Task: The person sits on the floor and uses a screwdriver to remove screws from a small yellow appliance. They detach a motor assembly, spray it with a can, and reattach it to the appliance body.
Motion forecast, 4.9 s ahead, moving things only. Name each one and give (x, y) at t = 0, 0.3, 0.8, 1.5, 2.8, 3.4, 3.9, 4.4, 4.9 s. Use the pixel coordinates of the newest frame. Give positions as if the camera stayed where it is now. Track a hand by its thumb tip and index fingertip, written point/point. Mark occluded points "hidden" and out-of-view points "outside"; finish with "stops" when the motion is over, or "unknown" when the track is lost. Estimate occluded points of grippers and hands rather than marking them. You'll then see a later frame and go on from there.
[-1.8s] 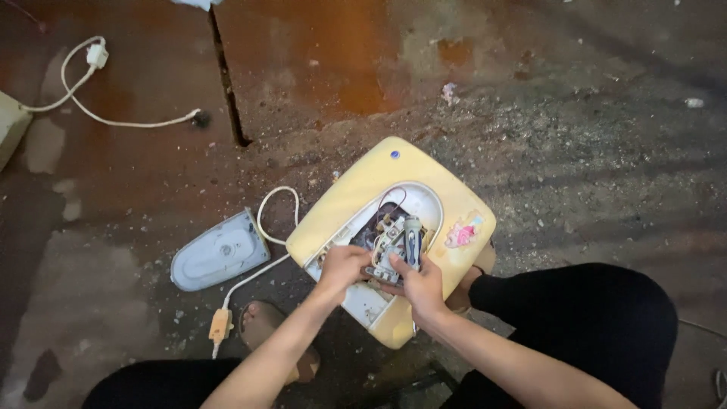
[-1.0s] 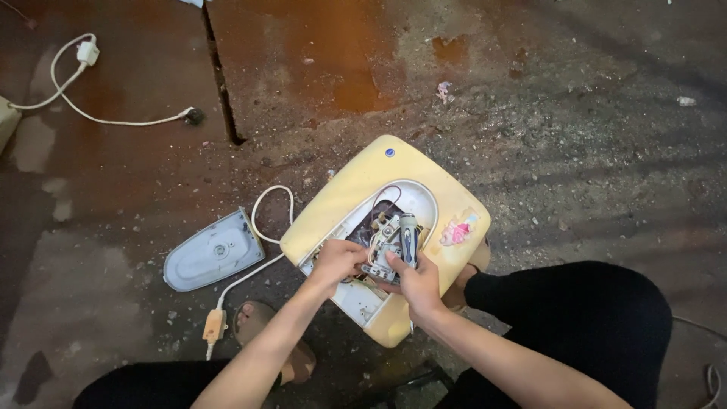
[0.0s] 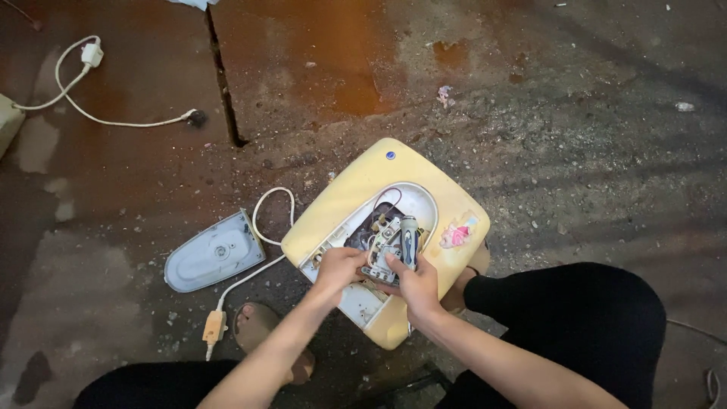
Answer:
left hand: (366, 253)/(365, 258) (365, 252)/(367, 256) (368, 256)/(370, 264) (347, 246)/(350, 251) (164, 281)/(193, 181) (336, 212)/(350, 215) (357, 245)/(359, 246) (364, 249)/(365, 246) (371, 245)/(366, 244)

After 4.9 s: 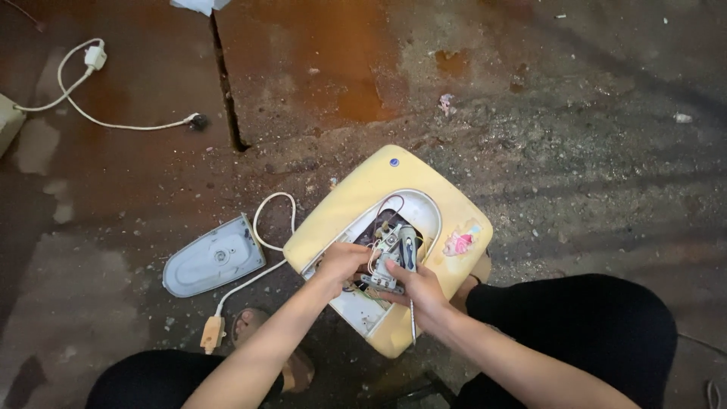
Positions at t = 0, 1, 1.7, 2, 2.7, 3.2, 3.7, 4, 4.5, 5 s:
left hand: (376, 254)/(371, 252) (372, 257)/(375, 261) (373, 257)/(378, 263) (373, 257)/(379, 262) (382, 255)/(380, 268) (377, 255)/(380, 270) (377, 250)/(378, 263) (378, 247)/(382, 255) (377, 252)/(380, 265) (378, 254)/(380, 272)
right hand: (385, 261)/(393, 260) (393, 263)/(392, 264) (396, 265)/(396, 262) (398, 264)/(396, 262) (397, 263)/(395, 266) (396, 262)/(394, 269) (393, 255)/(397, 260) (392, 255)/(400, 260) (390, 263)/(398, 265) (401, 268)/(398, 268)

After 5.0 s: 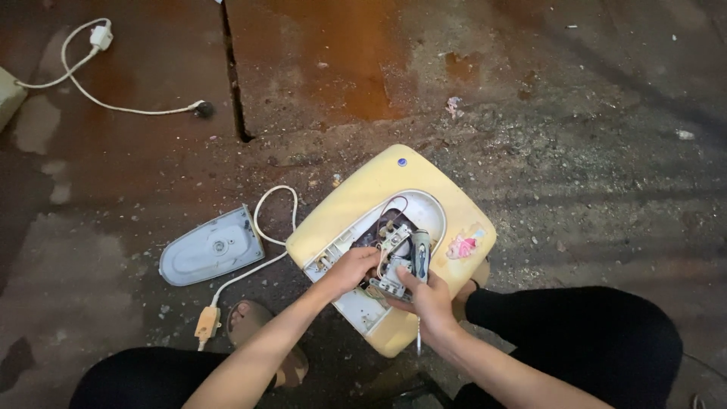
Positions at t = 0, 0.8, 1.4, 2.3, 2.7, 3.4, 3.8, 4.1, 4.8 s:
gray and blue screwdriver: (420, 283) (419, 280) (425, 273) (438, 273) (435, 280) (501, 227) (435, 233) (440, 242) (429, 239)
gray metal component with wires: (394, 277) (393, 276) (400, 272) (407, 264) (388, 272) (362, 242) (357, 234) (343, 228) (339, 223)
left hand: (380, 255)/(380, 273) (379, 257)/(380, 269) (381, 256)/(381, 268) (373, 254)/(364, 254) (401, 300)/(385, 246) (373, 248)/(363, 240) (367, 238)/(357, 233) (355, 235)/(341, 225) (343, 221)/(336, 218)
right hand: (403, 271)/(399, 270) (395, 269)/(405, 268) (399, 268)/(408, 266) (412, 260)/(418, 256) (403, 269)/(405, 262) (466, 222)/(463, 221) (409, 224)/(405, 220) (410, 228)/(404, 230) (411, 244)/(412, 234)

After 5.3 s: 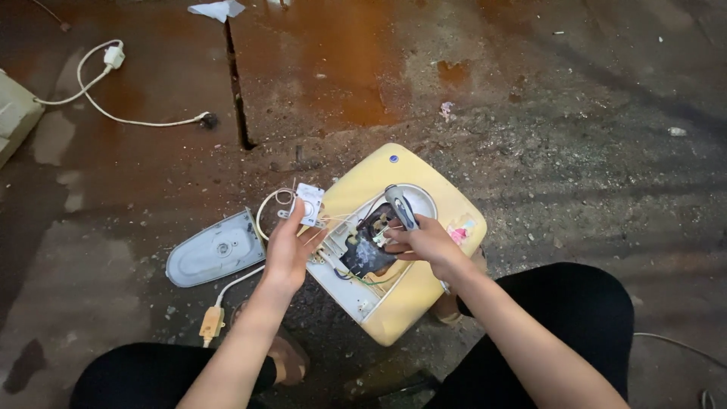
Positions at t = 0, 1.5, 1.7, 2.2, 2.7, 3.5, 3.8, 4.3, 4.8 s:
gray and blue screwdriver: (413, 232) (420, 238) (415, 241) (408, 241) (418, 232) (456, 217) (456, 215) (454, 214) (442, 213)
gray metal component with wires: (307, 204) (372, 268) (372, 268) (372, 268) (372, 268) (372, 268) (372, 268) (372, 268) (358, 251)
left hand: (300, 204)/(308, 207) (371, 230)/(367, 224) (375, 230)/(369, 224) (379, 233)/(368, 228) (372, 232)/(364, 231) (374, 232)/(360, 238) (372, 230)/(358, 239) (351, 197)/(342, 208) (328, 227)/(326, 231)
right hand: (392, 233)/(393, 227) (397, 226)/(400, 221) (392, 229)/(394, 224) (382, 228)/(386, 225) (395, 214)/(394, 214) (439, 197)/(434, 194) (440, 194)/(434, 190) (439, 194)/(433, 191) (422, 193)/(419, 192)

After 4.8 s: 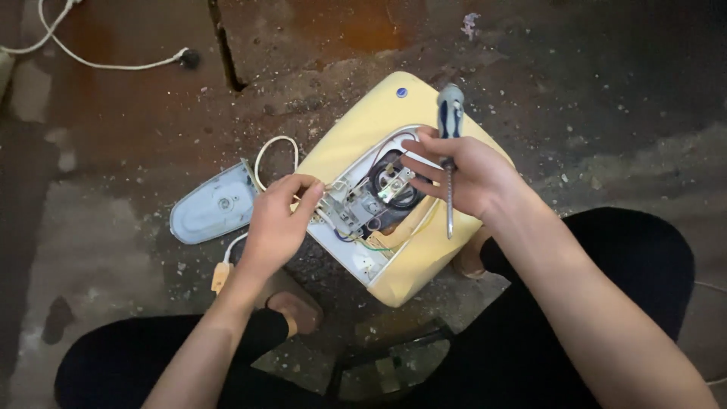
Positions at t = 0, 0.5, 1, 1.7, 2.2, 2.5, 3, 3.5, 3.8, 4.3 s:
gray and blue screwdriver: (450, 157) (448, 163) (451, 156) (482, 162) (453, 172) (449, 174) (457, 171) (469, 168) (443, 173) (427, 189)
thin red wire: (394, 139) (394, 139) (394, 139) (394, 139) (388, 141) (392, 142) (388, 139) (349, 130) hidden hidden
brown wire with connector: (331, 186) (311, 188) (303, 177) (313, 162) (320, 150) (320, 150) (320, 150) (320, 150) (320, 150) (318, 160)
left hand: (317, 186)/(318, 191) (300, 164)/(308, 169) (293, 165)/(300, 161) (349, 195)/(350, 163) (376, 176)/(366, 170) (380, 176)/(369, 174) (375, 171)/(368, 175) (350, 120)/(336, 123) (335, 195)/(329, 194) (323, 187)/(316, 194)
right hand: (423, 135)/(422, 134) (426, 142)/(423, 139) (427, 142)/(422, 136) (458, 144)/(455, 127) (435, 157)/(426, 147) (430, 159)/(422, 150) (440, 154)/(433, 144) (450, 151)/(442, 145) (426, 161)/(418, 152) (403, 175)/(405, 173)

